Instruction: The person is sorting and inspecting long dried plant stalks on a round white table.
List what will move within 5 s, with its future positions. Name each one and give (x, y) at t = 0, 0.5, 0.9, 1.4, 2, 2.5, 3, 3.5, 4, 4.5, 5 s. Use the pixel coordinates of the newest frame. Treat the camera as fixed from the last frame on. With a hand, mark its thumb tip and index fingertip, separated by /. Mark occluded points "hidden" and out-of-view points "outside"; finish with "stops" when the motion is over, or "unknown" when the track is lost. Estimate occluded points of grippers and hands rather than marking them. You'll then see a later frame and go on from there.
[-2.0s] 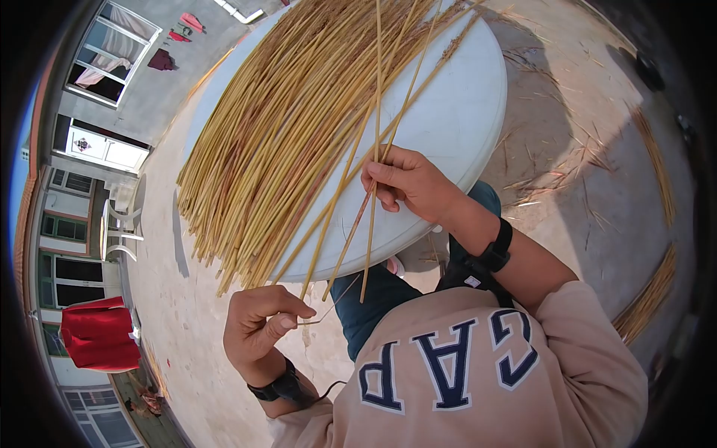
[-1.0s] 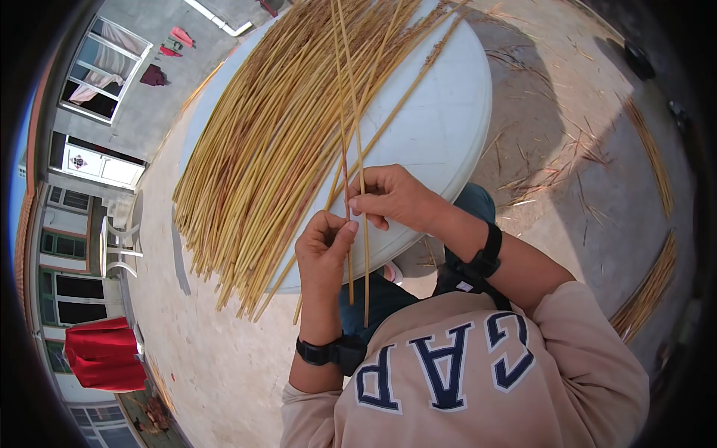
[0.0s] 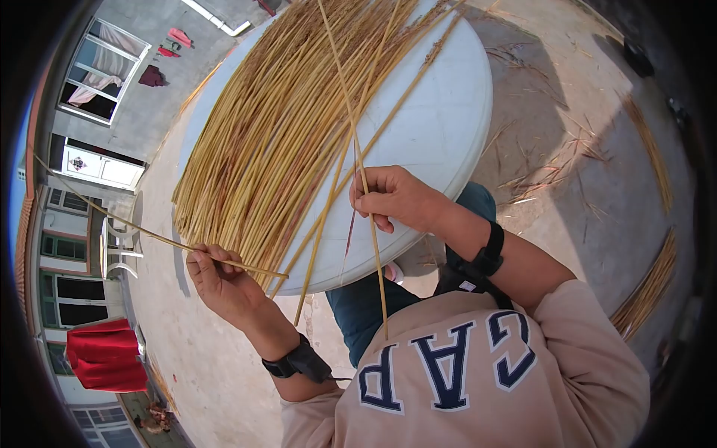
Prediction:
thin dried stalk with reddish sheath: (151, 234) (353, 142) (351, 141) (304, 146) (152, 267) (385, 133) (346, 198) hidden hidden hidden hidden
long yellow dried stalk: (357, 146) (364, 142) (360, 146) (359, 151) (379, 157) (389, 141) (370, 167) (337, 186) (329, 182) (332, 188) (327, 210)
thick yellow dried stalk: (346, 146) (346, 146) (346, 146) (346, 146) (346, 146) (346, 146) (346, 146) (346, 146) (324, 161) (329, 202) (314, 226)
left hand: (200, 249)/(211, 248) (351, 224)/(360, 229) (351, 225)/(360, 230) (336, 218)/(339, 221) (183, 276)/(191, 268) (337, 226)/(343, 227) (277, 289)/(264, 277) (297, 289)/(270, 279) (285, 282)/(277, 278) (279, 289)/(274, 281) (289, 289)/(281, 274)
right hand: (358, 206)/(359, 208) (353, 201)/(348, 203) (357, 202)/(350, 208) (358, 201)/(353, 205) (368, 182)/(360, 190) (367, 186)/(346, 183) (355, 166)/(353, 176) (318, 206)/(323, 219) (343, 165)/(315, 153) (346, 175)/(333, 169) (329, 178)/(318, 173)

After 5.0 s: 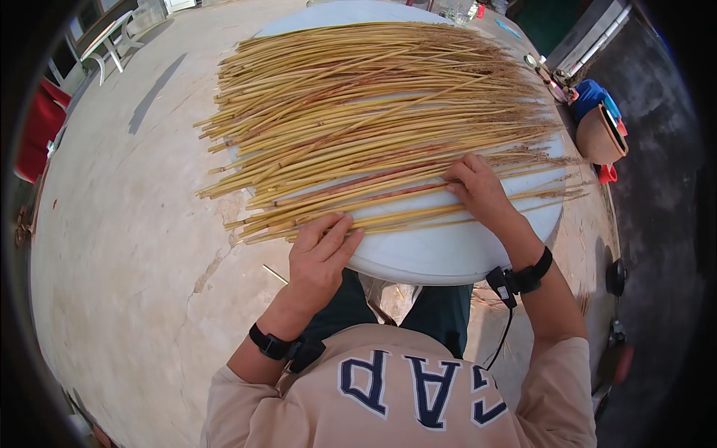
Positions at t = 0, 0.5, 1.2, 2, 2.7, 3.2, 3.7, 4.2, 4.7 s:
long dried stalk with red-brown husk: (398, 179) (413, 176) (469, 192) (475, 209) (544, 176) (612, 196) (590, 133) (579, 132) (574, 144)
left hand: (342, 248)/(356, 230) (328, 250)/(341, 233) (342, 243)/(356, 232) (359, 233)/(373, 212) (358, 231)/(370, 209) (453, 212)/(466, 186) (466, 225)/(461, 224) (451, 226)/(447, 221) (450, 226)/(446, 225)
right hand: (449, 189)/(449, 178) (467, 178)/(466, 170) (484, 194)/(484, 184) (480, 221)/(480, 211) (556, 189)/(555, 177) (617, 197)/(616, 187) (559, 166)/(549, 168) (539, 175)/(528, 170) (528, 180)/(522, 177)

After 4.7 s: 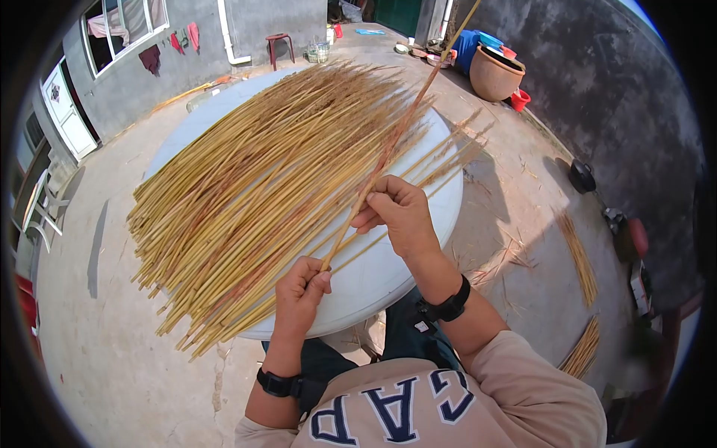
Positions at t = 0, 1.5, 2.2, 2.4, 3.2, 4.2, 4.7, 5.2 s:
long dried stalk with red-brown husk: (401, 128) (416, 137) (285, 127) (323, 126) (283, 149) (395, 146) (319, 150) (294, 170)
tan husk strip: hidden hidden (442, 225) (408, 189) hidden hidden hidden hidden
thin tan husk strip: hidden hidden hidden hidden hidden (408, 207) (418, 246) hidden
left hand: (328, 273)/(327, 273) (321, 271)/(322, 272) (298, 260)/(302, 260) (305, 259)/(307, 259) (290, 260)/(295, 256) (318, 269)/(323, 270) (319, 271)/(324, 271) (308, 266)/(318, 266)
right hand: (369, 195)/(362, 196) (382, 208)/(375, 214) (366, 247)/(355, 252) (391, 225)/(382, 225) (532, 174)/(525, 162) (349, 249)/(351, 256) (371, 264)/(368, 266) (503, 173)/(474, 168)

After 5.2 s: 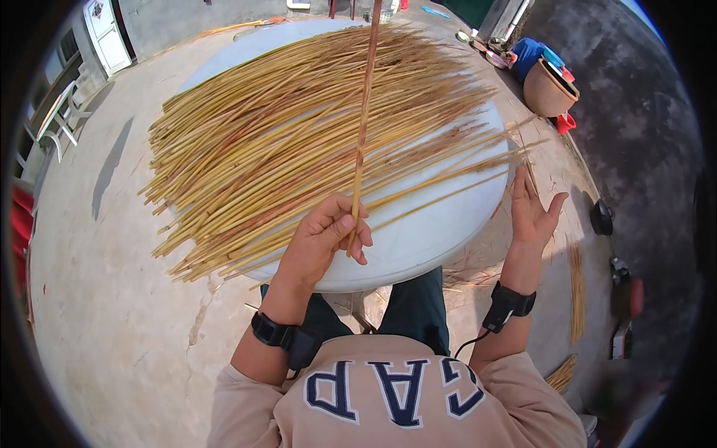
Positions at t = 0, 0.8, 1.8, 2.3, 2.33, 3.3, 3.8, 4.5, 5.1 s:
long dried stalk with red-brown husk: (365, 106) (459, 119) (485, 136) (483, 130) (483, 130) (489, 126) (496, 137) (506, 144) (512, 158)
left hand: (352, 213)/(361, 216) (361, 219)/(364, 227) (368, 229)/(365, 225) (371, 230)/(365, 230) (371, 231)/(366, 230) (365, 226)/(366, 234) (364, 225)/(361, 234) (372, 228)/(361, 226) (355, 219)/(351, 218)
right hand: (555, 182)/(529, 168) (465, 178)/(461, 170) (378, 226)/(376, 220) (375, 226)/(375, 219) (374, 225)/(374, 218) (416, 194)/(410, 190) (417, 194)/(411, 191) (418, 200)/(415, 196) (411, 207)/(408, 202)

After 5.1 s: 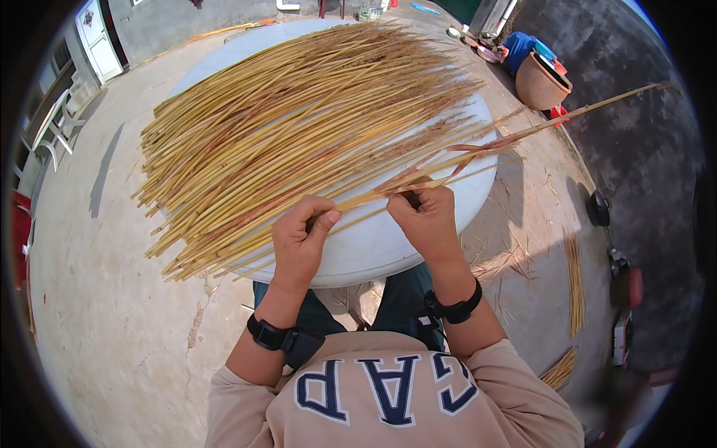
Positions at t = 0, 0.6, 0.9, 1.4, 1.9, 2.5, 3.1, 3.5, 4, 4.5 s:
long dried stalk with red-brown husk: (493, 146) (464, 102) (467, 96) (511, 106) (454, 85) (497, 134) (479, 133) (486, 140) (488, 141) (463, 109)
crinkled red-brown husk strip: (448, 166) (424, 153) (455, 158) (469, 177) (489, 191) hidden hidden hidden hidden hidden
left hand: (336, 214)/(332, 213) (318, 205)/(318, 203) (320, 207)/(319, 205) (327, 210)/(324, 209) (316, 205)/(317, 201) (339, 216)/(338, 207) (349, 219)/(350, 220) (353, 223)/(350, 215) (353, 226)/(347, 225) (345, 217)/(343, 227)
right hand: (392, 199)/(388, 194) (363, 237)/(358, 236) (379, 222)/(375, 217) (494, 166)/(479, 166) (481, 192)/(480, 193) (408, 202)/(413, 178) (376, 204)/(368, 196) (377, 206)/(370, 206) (376, 212)/(369, 204) (369, 204)/(363, 201)

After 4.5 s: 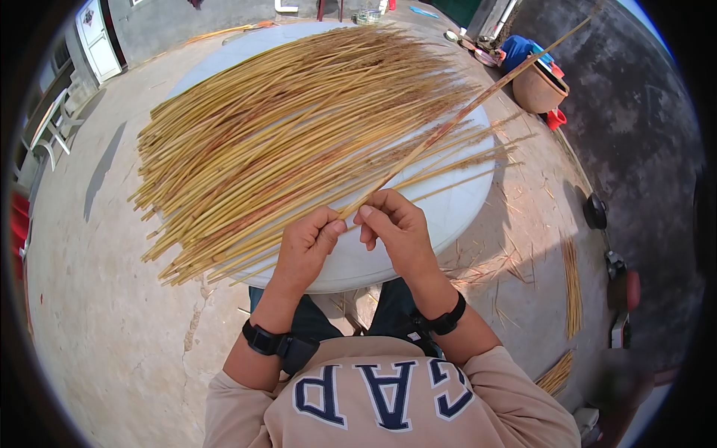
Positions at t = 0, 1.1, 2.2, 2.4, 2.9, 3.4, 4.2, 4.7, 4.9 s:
long dried stalk with red-brown husk: (462, 115) (514, 149) (478, 140) (449, 130) (456, 130) (475, 143) (488, 146) (448, 135) (462, 135)
long red-brown husk strip: hidden (508, 159) (522, 137) (488, 132) (489, 193) (455, 228) (502, 210) (486, 196) (482, 186)
right hand: (366, 210)/(361, 207) (481, 169)/(462, 177) (505, 195)/(479, 219) (493, 215)/(470, 245) (470, 203)/(462, 232) (427, 221)/(424, 232) (520, 204)/(505, 193) (514, 207)/(498, 187) (501, 193)/(491, 174)

